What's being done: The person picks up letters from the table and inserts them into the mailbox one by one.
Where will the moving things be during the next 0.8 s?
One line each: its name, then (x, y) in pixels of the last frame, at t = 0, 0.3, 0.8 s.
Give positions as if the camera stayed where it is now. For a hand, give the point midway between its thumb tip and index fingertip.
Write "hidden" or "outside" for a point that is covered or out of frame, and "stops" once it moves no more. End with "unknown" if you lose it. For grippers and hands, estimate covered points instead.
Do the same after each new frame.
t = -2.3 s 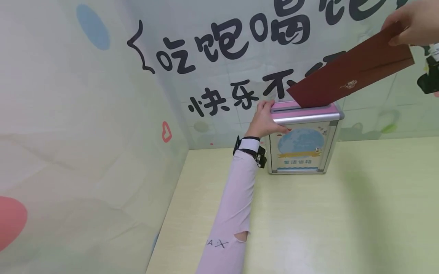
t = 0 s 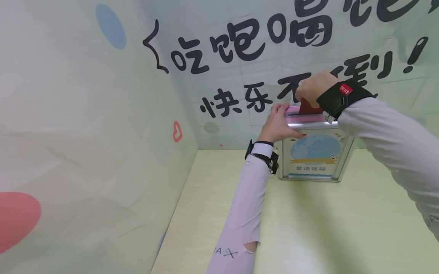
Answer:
right hand: (301, 103) (299, 104) (329, 106)

